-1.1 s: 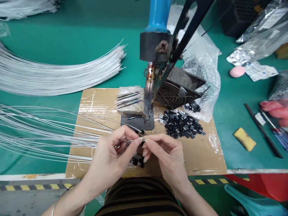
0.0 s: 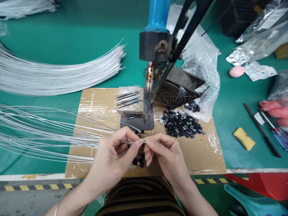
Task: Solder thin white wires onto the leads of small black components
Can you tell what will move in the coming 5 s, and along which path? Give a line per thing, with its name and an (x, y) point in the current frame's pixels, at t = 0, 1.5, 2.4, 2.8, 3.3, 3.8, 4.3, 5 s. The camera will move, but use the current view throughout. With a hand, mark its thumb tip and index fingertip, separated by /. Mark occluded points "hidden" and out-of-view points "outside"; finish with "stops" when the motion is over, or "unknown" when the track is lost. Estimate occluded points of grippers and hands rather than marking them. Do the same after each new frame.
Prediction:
small black component: hidden hidden hidden hidden hidden (162, 120) (164, 126) (149, 134)
thin silver solder wire: (173, 152) (173, 156) (175, 150) (173, 153) (180, 150) (185, 148) (192, 146) (177, 145)
left hand: (142, 141)/(141, 149) (139, 140)/(140, 143) (139, 142)/(140, 145) (139, 141)/(140, 142) (137, 137)/(137, 136) (137, 136)/(137, 138) (137, 135)/(137, 137) (141, 135)/(140, 138)
right hand: (148, 140)/(147, 145) (148, 141)/(146, 140) (149, 141)/(148, 145) (150, 140)/(147, 142) (166, 131)/(157, 130) (166, 123)/(165, 121) (166, 128)/(166, 126) (152, 133)/(156, 135)

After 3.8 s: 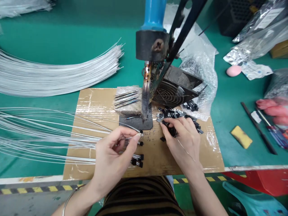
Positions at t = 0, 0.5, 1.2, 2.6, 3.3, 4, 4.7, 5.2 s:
bunch of thin white wires: (70, 137) (70, 137) (73, 136) (76, 135) (75, 133) (76, 131) (74, 131) (72, 132)
small black component: (161, 120) (163, 126) (148, 134) (148, 130) (146, 125) stops
thin silver solder wire: (184, 148) (191, 146) (176, 145) (161, 134) (172, 152) (174, 154) stops
left hand: (136, 137)/(136, 138) (136, 135)/(136, 137) (139, 135)/(139, 138) (142, 131)/(142, 135) (140, 126)/(139, 130) (140, 124)/(140, 128) stops
right hand: (165, 123)/(163, 121) (164, 128)/(165, 126) (151, 133)/(154, 135) (166, 135)/(161, 127) (156, 134)/(160, 147) (153, 131)/(159, 144) (153, 131)/(157, 143) (152, 132)/(156, 144)

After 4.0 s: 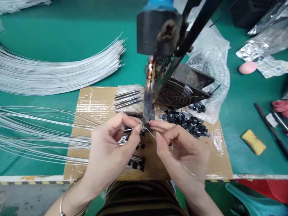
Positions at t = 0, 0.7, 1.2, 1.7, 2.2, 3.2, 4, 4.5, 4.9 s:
bunch of thin white wires: (71, 136) (69, 136) (67, 136) (67, 136) (66, 137) (64, 139) (64, 139) stops
thin silver solder wire: (179, 163) (181, 164) (180, 165) (180, 165) (179, 165) (174, 161) (172, 164) stops
right hand: (156, 135)/(162, 150) (156, 135)/(160, 150) (155, 137)/(159, 151) (154, 138)/(158, 151) (153, 138)/(158, 150) (153, 138)/(155, 148) (152, 140)/(153, 148) (152, 139)/(153, 148) (153, 138)/(152, 146)

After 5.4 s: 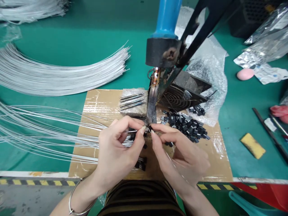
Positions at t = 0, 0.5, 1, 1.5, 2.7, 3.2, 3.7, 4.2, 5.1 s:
bunch of thin white wires: (74, 136) (73, 137) (71, 123) (73, 117) stops
bunch of thin white wires: hidden hidden hidden hidden (45, 82) (20, 110) (65, 129) (68, 128) (73, 125)
small black component: (150, 129) (150, 129) (145, 130) (145, 134) stops
thin silver solder wire: (172, 163) (172, 162) (179, 153) hidden hidden hidden (166, 165) (169, 168) (173, 157)
left hand: (142, 129)/(144, 133) (142, 130)/(144, 133) (136, 132)/(137, 134) (123, 136)/(127, 133) (91, 77)/(92, 79) (88, 103)/(85, 108) (121, 143)/(115, 150) (140, 148)/(141, 154) (140, 143)/(140, 148)
right hand: (154, 136)/(154, 143) (155, 136)/(155, 143) (185, 129)/(184, 136) (222, 139)/(193, 136) (207, 135)/(187, 138) (206, 136)/(186, 138) (147, 152)/(146, 159) (147, 151)/(146, 161) (150, 146)/(145, 142)

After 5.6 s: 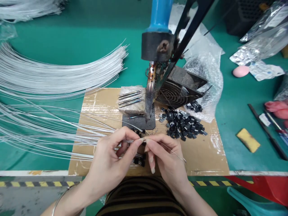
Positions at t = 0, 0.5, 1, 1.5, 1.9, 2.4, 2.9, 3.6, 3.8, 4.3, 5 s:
bunch of thin white wires: (72, 122) (72, 123) (73, 124) (72, 130) (73, 134) (74, 134) (74, 133) (75, 133) (75, 133) (79, 132) (79, 133)
thin silver solder wire: (171, 151) (172, 150) (172, 149) (172, 150) (169, 147) (171, 148) (172, 148) (170, 145) (171, 146) (181, 157) (213, 160)
left hand: (140, 140)/(139, 146) (142, 140)/(140, 148) (142, 140)/(141, 145) (139, 138)/(139, 142) (136, 137)/(137, 139) (138, 140)/(138, 142) (140, 140)/(139, 145) (142, 138)/(140, 144) (142, 138)/(141, 143) (142, 137)/(142, 140) (140, 136)/(140, 137)
right hand: (148, 141)/(145, 143) (149, 141)/(145, 144) (150, 139)/(146, 142) (151, 137)/(147, 139) (147, 138)/(144, 138) (148, 139)/(145, 138) (149, 139)/(147, 141) (151, 138)/(148, 142) (151, 138)/(149, 140) (159, 140)/(155, 137) (184, 140)/(185, 139)

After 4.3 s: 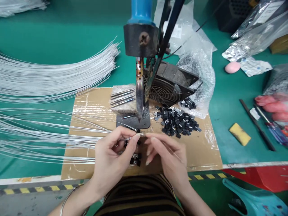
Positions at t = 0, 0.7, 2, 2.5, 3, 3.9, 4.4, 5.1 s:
bunch of thin white wires: (68, 136) (69, 136) (69, 135) (69, 126) (67, 121) (66, 121) (63, 122) (62, 123)
small black component: hidden (178, 135) (146, 134) (144, 126) (142, 122) stops
thin silver solder wire: (176, 155) (206, 157) hidden (174, 153) (169, 146) (171, 148) (170, 149) (168, 151)
left hand: (136, 137)/(136, 140) (135, 136)/(135, 137) (139, 135)/(138, 139) (138, 127)/(136, 132) (137, 122)/(136, 125) stops
right hand: (153, 139)/(149, 137) (179, 138)/(180, 136) (164, 132)/(151, 121) (161, 133)/(161, 144) (151, 128)/(156, 137) (151, 129)/(156, 139) (151, 129)/(155, 139) (149, 132)/(153, 139)

